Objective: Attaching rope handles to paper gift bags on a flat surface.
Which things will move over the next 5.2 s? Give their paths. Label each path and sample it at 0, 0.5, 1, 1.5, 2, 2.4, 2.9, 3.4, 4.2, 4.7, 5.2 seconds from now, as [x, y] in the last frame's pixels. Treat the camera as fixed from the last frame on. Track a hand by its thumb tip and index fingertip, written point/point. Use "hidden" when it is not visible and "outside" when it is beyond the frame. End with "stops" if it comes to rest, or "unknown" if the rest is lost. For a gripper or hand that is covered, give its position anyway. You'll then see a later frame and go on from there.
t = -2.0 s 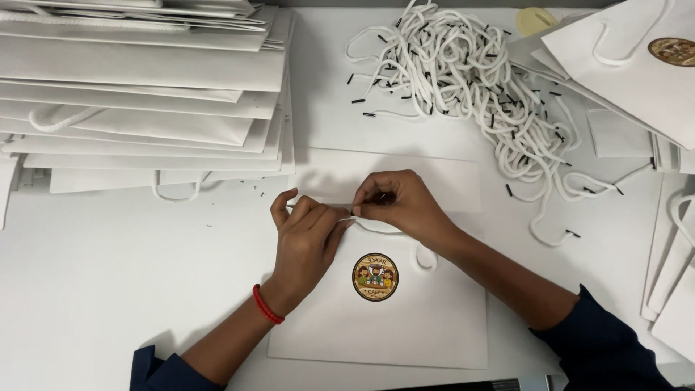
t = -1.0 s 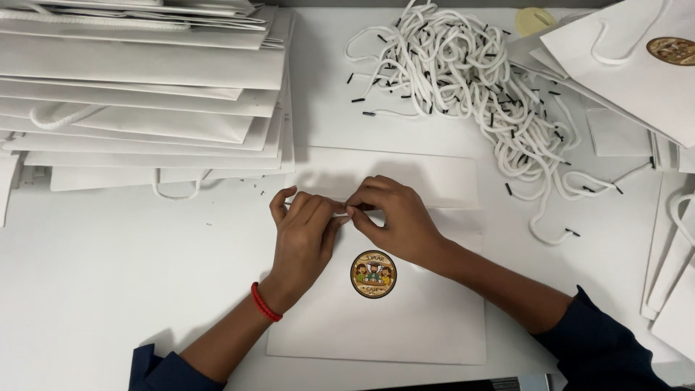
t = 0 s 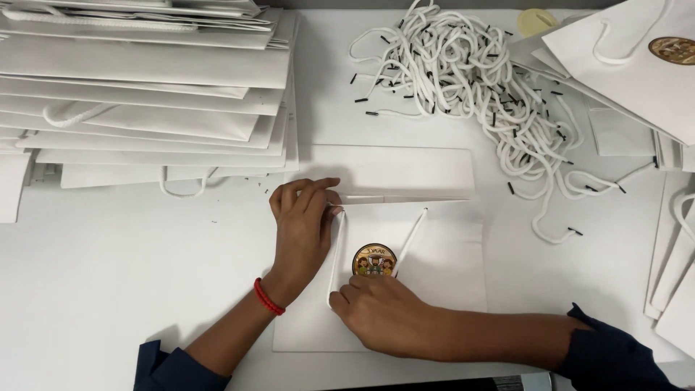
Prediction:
white paper gift bag with round logo: [378, 261] [386, 270] [429, 215] [414, 226] [403, 222] [403, 222] [401, 230] [401, 240] stops
white rope handle with black tips: [364, 285] [375, 284] [421, 224] [426, 192] [417, 187] [417, 185] [419, 186] [427, 192] [424, 164] stops
white rope handle with black tips: [534, 194] [534, 194] [534, 194] [534, 194] [534, 194] [534, 194] [534, 194] [534, 194] [551, 180] [508, 189] [509, 196]
left hand: [336, 204]/[335, 203] [352, 216]/[354, 216] [385, 265]/[391, 261] [406, 284]/[403, 248] [390, 282]/[384, 251] [375, 267]/[388, 243] [374, 268]/[381, 262] [413, 260]/[411, 255] [437, 219]/[416, 211] [433, 217]/[416, 208] [420, 218]/[421, 216]
right hand: [347, 311]/[354, 306] [391, 234]/[398, 201] [484, 219]/[485, 224] [440, 263]/[432, 260] [439, 281]/[422, 278] [444, 276]/[429, 270] [456, 259]/[445, 245] [469, 250]/[455, 240] [540, 186]/[540, 174] [455, 213]/[447, 206] [448, 218]/[447, 215]

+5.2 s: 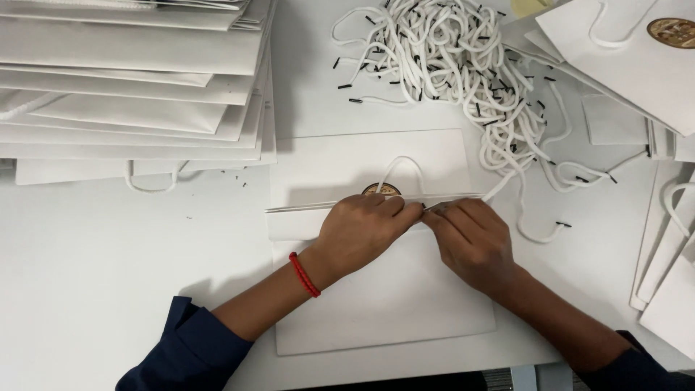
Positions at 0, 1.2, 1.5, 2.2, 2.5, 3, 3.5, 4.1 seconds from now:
white paper gift bag with round logo: [380, 234] [381, 233] [381, 230] [381, 217] [384, 216] [383, 213] [390, 221] [387, 216]
white rope handle with black tips: [402, 157] [408, 160] [406, 158] [398, 174] [398, 174] [398, 174] [411, 171] [410, 153]
white rope handle with black tips: [494, 191] [482, 198] [479, 204] [469, 286] [457, 265] [412, 283] [395, 257] [389, 229]
left hand: [402, 215]/[403, 212] [414, 213]/[399, 217] [417, 212]/[402, 216] [402, 314]/[401, 307] [342, 285]/[361, 257] [328, 258]/[336, 248] [333, 225]/[336, 224] [342, 203]/[346, 200]
right hand: [431, 214]/[430, 211] [430, 217]/[442, 210] [433, 234]/[448, 234] [570, 257]/[578, 261] [548, 229]/[531, 226] [402, 294]/[401, 284] [368, 252]/[363, 247] [349, 217]/[363, 233]

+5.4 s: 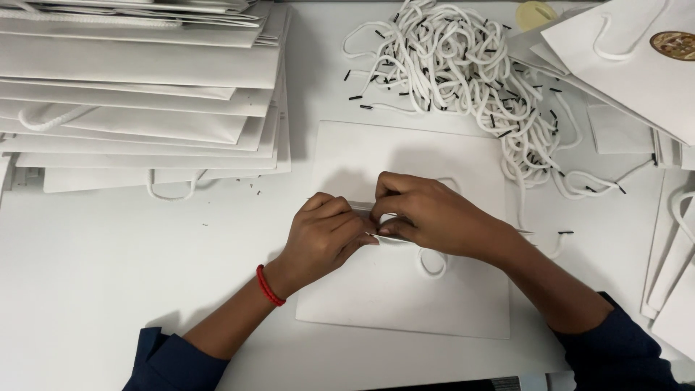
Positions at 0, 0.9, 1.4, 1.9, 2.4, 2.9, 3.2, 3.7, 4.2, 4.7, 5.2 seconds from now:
white paper gift bag with round logo: [407, 228] [412, 228] [411, 224] [414, 217] [414, 216] [414, 212] [410, 214] [417, 218] [436, 237] [462, 90] hidden
white rope handle with black tips: [447, 180] [446, 181] [444, 181] [437, 170] [431, 163] [433, 175] [427, 178] [435, 189] [462, 230] [492, 57] hidden
white rope handle with black tips: [431, 272] [433, 274] [432, 273] [422, 255] [397, 267] [385, 325] [370, 316] [393, 341] [439, 378] [487, 211] hidden
left hand: [380, 240]/[367, 233] [382, 237]/[362, 235] [374, 232]/[368, 230] [365, 226]/[374, 214] [364, 222]/[377, 199] [367, 247]/[370, 239] [317, 234]/[311, 219] [336, 265]/[319, 260] [347, 300]/[329, 258] [278, 325]/[270, 259] [162, 337]/[133, 296]
right hand: [385, 235]/[381, 227] [384, 234]/[390, 234] [385, 240]/[390, 229] [382, 239]/[380, 219] [367, 266]/[375, 261] [389, 366]/[389, 334] [517, 244]/[526, 234] [508, 254]/[526, 239] [593, 289]/[589, 276] [551, 125]/[550, 95] outside

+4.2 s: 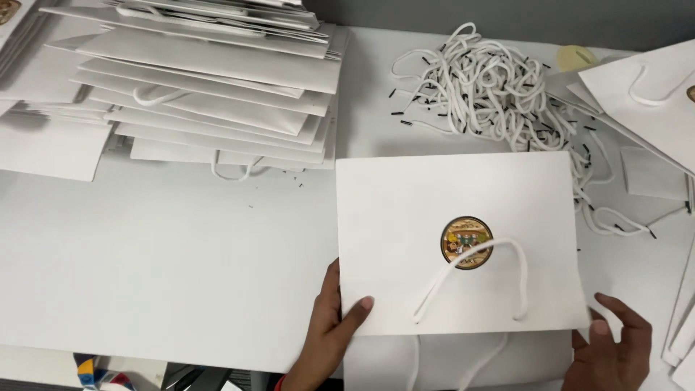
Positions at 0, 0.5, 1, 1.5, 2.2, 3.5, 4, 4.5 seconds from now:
white paper gift bag with round logo: [459, 248] [495, 115] hidden hidden hidden hidden hidden hidden
white rope handle with black tips: [485, 244] [526, 86] hidden hidden hidden hidden hidden hidden
white rope handle with black tips: [451, 380] [513, 227] hidden hidden hidden hidden hidden hidden
white paper gift bag with round logo: hidden outside outside outside outside outside outside [25, 312]
stack of flat white paper bags: [49, 103] [49, 103] [49, 103] [49, 103] outside outside [39, 218] [65, 308]
left hand: [369, 295]/[354, 255] [309, 302]/[305, 244] [204, 299]/[183, 259] outside outside outside outside outside
right hand: [613, 317]/[610, 305] [582, 153]/[583, 126] outside [108, 218]/[37, 201] [62, 156]/[32, 154] [85, 260]/[34, 273] [61, 267]/[28, 273] [154, 387]/outside

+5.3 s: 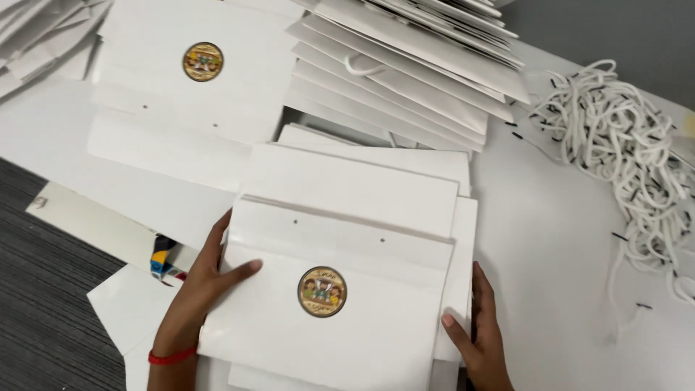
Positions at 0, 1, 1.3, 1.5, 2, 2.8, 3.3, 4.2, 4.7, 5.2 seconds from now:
white paper gift bag with round logo: [331, 272] [483, 298] [516, 284] [524, 271] [532, 265] [562, 260] [559, 260] [552, 256] stops
stack of flat white paper bags: [353, 261] [473, 288] [498, 284] [503, 271] [503, 268] [508, 270] stops
white rope handle with black tips: [616, 277] [616, 277] [616, 277] [616, 277] [616, 277] [627, 292] [633, 301] [681, 302] [678, 307] [686, 314]
left hand: [259, 267]/[232, 217] [404, 270]/[373, 212] [439, 271]/[412, 201] [451, 266]/[427, 194] [462, 260]/[438, 189] [590, 261]/[607, 236] [585, 259]/[593, 235] [582, 250]/[587, 247] [575, 251]/[589, 249] [576, 250]/[592, 246]
right hand: [441, 306]/[471, 267] [554, 378]/[584, 345] [556, 375]/[602, 343] [568, 353]/[607, 330] [591, 336]/[625, 317] [649, 260]/[656, 240] [652, 247]/[655, 247] [590, 262]/[596, 257] [586, 264]/[593, 258] [597, 276]/[592, 259]

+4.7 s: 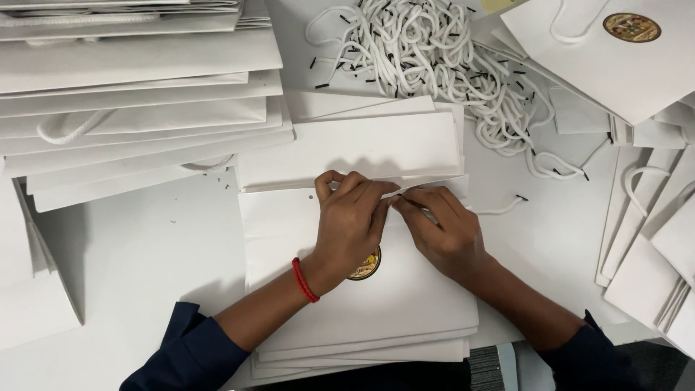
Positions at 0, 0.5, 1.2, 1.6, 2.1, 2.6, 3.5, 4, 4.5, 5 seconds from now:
white rope handle with black tips: [476, 213] [483, 217] [484, 218] [484, 219] [481, 218] [462, 216] [446, 249] [360, 248] [349, 235] [352, 225]
left hand: [387, 198]/[394, 192] [386, 198]/[394, 189] [389, 198]/[396, 191] [390, 197]/[395, 192] [377, 202]/[396, 197] [389, 197]/[393, 192] [375, 270]/[380, 259] [319, 225]/[284, 176] [317, 223]/[300, 197] [308, 217]/[303, 209]
right hand: [402, 205]/[401, 199] [416, 212]/[398, 202] [416, 205]/[404, 197] [408, 196]/[424, 210] [409, 203]/[400, 188] [411, 214]/[424, 200] [575, 188]/[573, 193] [340, 234]/[339, 227] [316, 215]/[328, 221] [313, 215]/[316, 213]

